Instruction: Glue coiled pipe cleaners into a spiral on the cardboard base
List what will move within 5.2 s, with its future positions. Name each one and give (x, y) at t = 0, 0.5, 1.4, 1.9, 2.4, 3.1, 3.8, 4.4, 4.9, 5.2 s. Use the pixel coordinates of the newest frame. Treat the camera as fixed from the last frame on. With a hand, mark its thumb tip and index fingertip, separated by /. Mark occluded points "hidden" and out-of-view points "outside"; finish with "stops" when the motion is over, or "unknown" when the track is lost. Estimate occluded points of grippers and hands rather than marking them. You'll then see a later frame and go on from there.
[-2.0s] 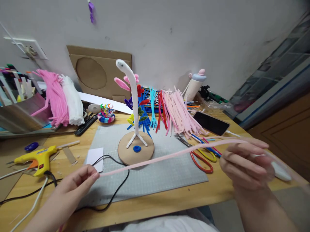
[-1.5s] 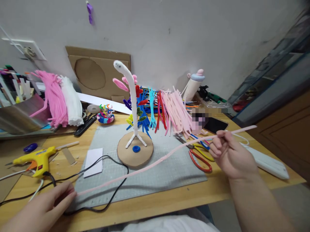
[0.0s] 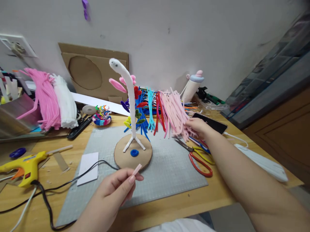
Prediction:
long chain of joined pipe cleaners: (137, 171) (140, 173) (131, 172) (147, 184) (135, 197) (145, 213) (140, 217) (139, 219) (146, 189) (139, 182)
light pink pipe cleaner: hidden (189, 121) (187, 148) (183, 197) (144, 153) (176, 204) (181, 201) (181, 208) (181, 212) (185, 167)
left hand: (139, 174)/(142, 180) (142, 175)/(146, 184) (147, 172)/(145, 167) (135, 152)/(134, 156) (142, 154)/(142, 154) (138, 170)/(147, 162) (139, 170)/(145, 166) (138, 176)/(144, 179) (138, 187)/(142, 192) (140, 189)/(136, 191)
right hand: (182, 124)/(182, 124) (184, 119)/(184, 118) unknown

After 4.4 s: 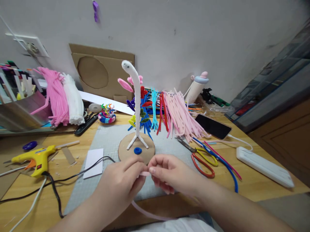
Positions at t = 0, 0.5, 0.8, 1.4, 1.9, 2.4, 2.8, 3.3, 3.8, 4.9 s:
long chain of joined pipe cleaners: (143, 210) (149, 185) (142, 177) (151, 192) (141, 181) (146, 187) (150, 192) (146, 183) (152, 189) (145, 184)
light pink pipe cleaner: (183, 203) (183, 208) (187, 165) (184, 216) (184, 215) (184, 214) (180, 216) (179, 215) (179, 214) hidden
left hand: (142, 171)/(147, 174) (141, 182)/(145, 187) (143, 184)/(139, 186) (144, 190)/(146, 196) (142, 187)/(138, 190) (142, 187)/(148, 190) (140, 191)/(144, 197) (142, 187)/(140, 192) (145, 187)/(147, 194) (148, 190)/(140, 193)
right hand: (146, 169)/(151, 173) (150, 183)/(154, 182) (152, 191)/(152, 196) (155, 190)/(155, 191) (151, 189)/(153, 193) (154, 187)/(153, 189) (151, 192)/(153, 191) (150, 185)/(153, 188) (155, 187)/(155, 187) (157, 192)/(161, 199)

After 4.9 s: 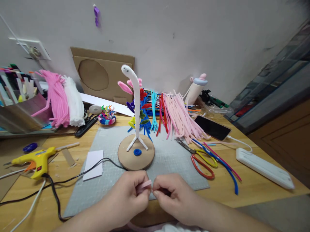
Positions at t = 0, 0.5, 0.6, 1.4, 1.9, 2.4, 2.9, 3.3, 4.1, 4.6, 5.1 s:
long chain of joined pipe cleaners: (144, 186) (181, 186) (180, 190) (136, 160) (143, 165) (143, 167) (146, 169) (147, 166) (144, 180) (145, 180) (172, 210)
left hand: (148, 192)/(140, 195) (127, 177)/(124, 186) (128, 179)/(125, 188) (134, 162)/(136, 163) (148, 165)/(141, 166) (147, 168)/(143, 171) (142, 173)/(146, 175) (138, 180)/(151, 168) (140, 183)/(144, 181) (141, 181)/(141, 187) (140, 189)/(145, 191)

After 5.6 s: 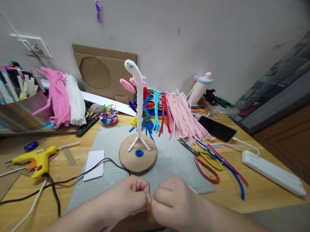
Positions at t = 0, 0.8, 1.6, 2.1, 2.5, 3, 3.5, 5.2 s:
long chain of joined pipe cleaners: (149, 201) (146, 209) (177, 227) (148, 197) (151, 198) (151, 194) (153, 191) (179, 224)
left hand: (145, 202)/(144, 203) (142, 207)/(141, 208) (139, 199)/(146, 204) (141, 199)/(141, 204) (144, 199)/(144, 204) (151, 193)/(144, 204) (149, 194)/(149, 201) (150, 217)/(144, 231)
right hand: (157, 213)/(163, 221) (154, 216)/(160, 225) (152, 201)/(156, 195) (153, 199)/(156, 200) (155, 201)/(159, 206) (152, 194)/(156, 199) (153, 190)/(157, 193) unknown

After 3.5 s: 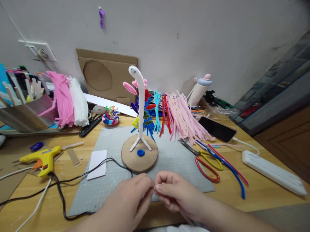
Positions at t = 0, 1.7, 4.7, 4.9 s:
long chain of joined pipe cleaners: (155, 188) (180, 218) (151, 198) (147, 181)
left hand: (150, 190)/(151, 198) (152, 211)/(146, 225) unknown

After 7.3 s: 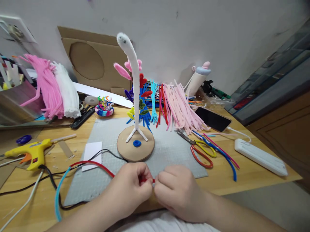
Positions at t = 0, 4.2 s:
long chain of joined pipe cleaners: (99, 165) (187, 152)
left hand: (147, 183)/(148, 188) (162, 158)/(163, 163)

